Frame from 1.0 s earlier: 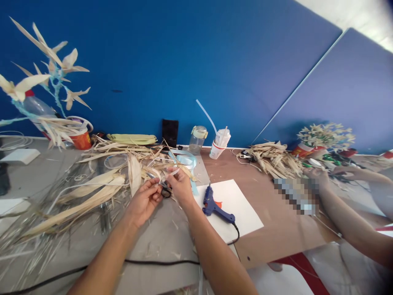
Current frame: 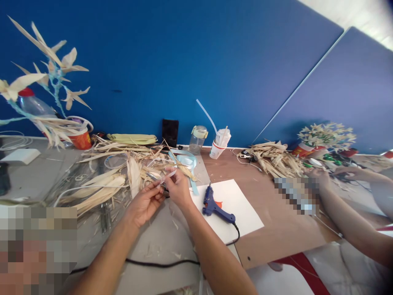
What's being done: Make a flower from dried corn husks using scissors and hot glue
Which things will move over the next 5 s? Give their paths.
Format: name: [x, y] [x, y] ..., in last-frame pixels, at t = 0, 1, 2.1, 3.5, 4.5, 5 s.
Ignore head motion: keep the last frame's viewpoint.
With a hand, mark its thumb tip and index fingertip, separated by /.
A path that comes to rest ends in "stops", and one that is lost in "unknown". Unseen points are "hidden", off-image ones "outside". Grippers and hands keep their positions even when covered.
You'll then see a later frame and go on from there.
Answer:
short thin white stick: [170, 175] [169, 175] [161, 177] [166, 177] [166, 175] [168, 171]
left hand: [163, 187]/[162, 182] [163, 188]/[160, 185] [161, 187]/[157, 184] [161, 191]/[159, 190] [160, 190]/[158, 189] [157, 186]/[155, 186]
right hand: [166, 177]/[164, 169] [164, 179]/[165, 170] [160, 180]/[161, 185] [164, 179]/[167, 185] [162, 178]/[165, 183] [165, 176]/[167, 182]

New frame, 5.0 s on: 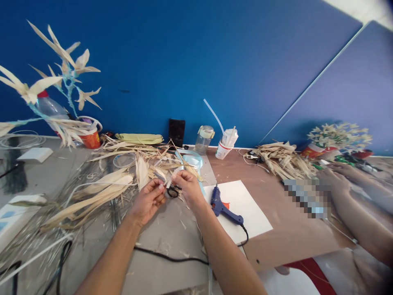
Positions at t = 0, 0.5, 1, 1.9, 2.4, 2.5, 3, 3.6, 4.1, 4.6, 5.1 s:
small corn husk flower: [168, 180] [169, 179] [168, 179] [168, 178] [159, 172] [156, 170] [147, 167] [150, 169] [156, 170] [159, 172] [162, 173]
short thin white stick: [176, 171] [178, 171] [176, 172] [177, 171] [179, 168] [177, 166] [180, 171] [190, 187] [177, 180] [162, 179] [168, 176]
left hand: [166, 186]/[163, 185] [167, 187]/[164, 184] [167, 188]/[165, 186] [168, 185]/[165, 184] [160, 180]/[158, 179] [157, 179]/[155, 178] [148, 177]/[145, 175] [153, 178]/[151, 176] [156, 179]/[155, 177] [159, 180]/[159, 180] [160, 181]/[161, 180]
right hand: [173, 176]/[176, 182] [175, 174]/[176, 180] [173, 175]/[174, 180] [175, 174]/[176, 180] [182, 169]/[178, 171] [180, 169]/[178, 167] [181, 174]/[176, 175] [197, 189]/[195, 185] [181, 175]/[177, 180] [165, 176]/[167, 188] [166, 171]/[165, 188]

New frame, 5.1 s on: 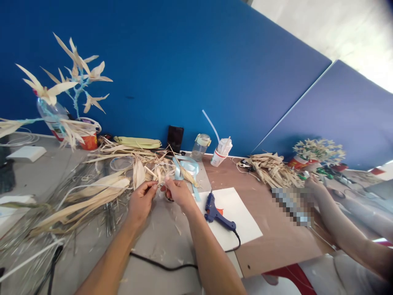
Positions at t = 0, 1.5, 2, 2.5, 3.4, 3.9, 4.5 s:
short thin white stick: [166, 180] [195, 165] [169, 178] [166, 186] hidden hidden hidden
left hand: [158, 185]/[158, 184] [156, 187]/[157, 186] [156, 185]/[157, 185] [151, 182]/[152, 182] stops
right hand: [165, 176]/[162, 192] [191, 167]/[191, 183] [170, 172]/[165, 191] [168, 188]/[170, 187] [169, 147]/[174, 139] [165, 141]/[185, 135] [166, 140]/[187, 135]

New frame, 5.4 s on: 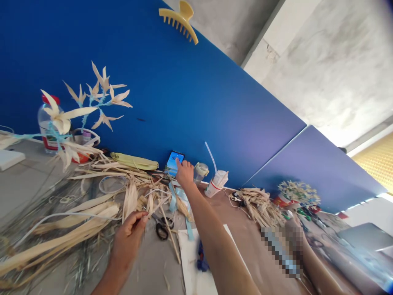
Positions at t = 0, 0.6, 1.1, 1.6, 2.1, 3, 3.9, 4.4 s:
small corn husk flower: [150, 205] [151, 205] [151, 204] [152, 204] [157, 210] [153, 205] [157, 208] [161, 212]
short thin white stick: hidden hidden hidden hidden [167, 206] [166, 214] stops
left hand: [149, 215]/[149, 215] [150, 215]/[149, 215] [150, 215]/[149, 215] [150, 214]/[148, 213] [157, 219]/[155, 216] [150, 215]/[148, 212] [155, 217]/[153, 217] [158, 222]/[157, 221]
right hand: [180, 168]/[177, 158] [181, 172]/[177, 161] [179, 178]/[177, 168] [182, 188]/[180, 182] [166, 212]/[162, 213] [172, 217]/[168, 218] [165, 216]/[162, 226] [165, 213]/[161, 231]

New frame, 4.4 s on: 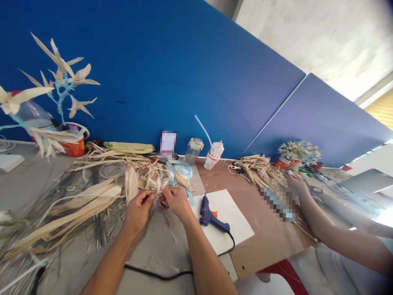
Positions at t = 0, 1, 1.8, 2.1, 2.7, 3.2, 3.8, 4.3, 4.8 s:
small corn husk flower: [158, 186] [154, 185] [159, 185] [160, 188] [152, 181] [145, 181] [149, 181] [150, 182] [146, 182]
short thin white stick: [161, 188] [179, 181] [163, 188] [169, 181] [169, 179] [176, 174] [220, 194] hidden hidden
blue hot glue gun: [209, 216] [209, 216] [209, 216] [209, 216] [209, 216] [209, 216] [209, 216] [208, 209] [177, 196]
left hand: [156, 194]/[157, 195] [150, 192]/[150, 192] [152, 194]/[156, 194] [154, 195]/[157, 196] [152, 191]/[150, 190] [147, 189]/[144, 187] [149, 191]/[148, 189] [150, 192]/[149, 190] [147, 190]/[145, 189]
right hand: [162, 186]/[161, 201] [186, 173]/[179, 191] [165, 184]/[161, 202] [172, 181]/[172, 199] [169, 185]/[165, 184] [179, 182]/[177, 175] [212, 203]/[208, 196] [215, 217]/[209, 209] [171, 207]/[171, 200]

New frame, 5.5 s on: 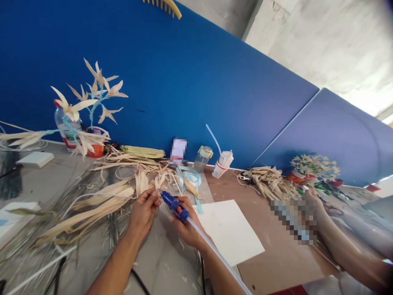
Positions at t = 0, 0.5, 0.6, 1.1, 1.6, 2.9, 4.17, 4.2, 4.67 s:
blue hot glue gun: [176, 207] [173, 209] [172, 211] [172, 214] [170, 215] [211, 216] [214, 220] stops
right hand: [172, 218]/[173, 214] [172, 219]/[172, 211] [172, 219]/[171, 211] [174, 218]/[171, 211] [173, 219]/[170, 212] [217, 225]/[216, 217] [163, 205]/[155, 196] [163, 204]/[155, 196] [160, 208]/[153, 200]

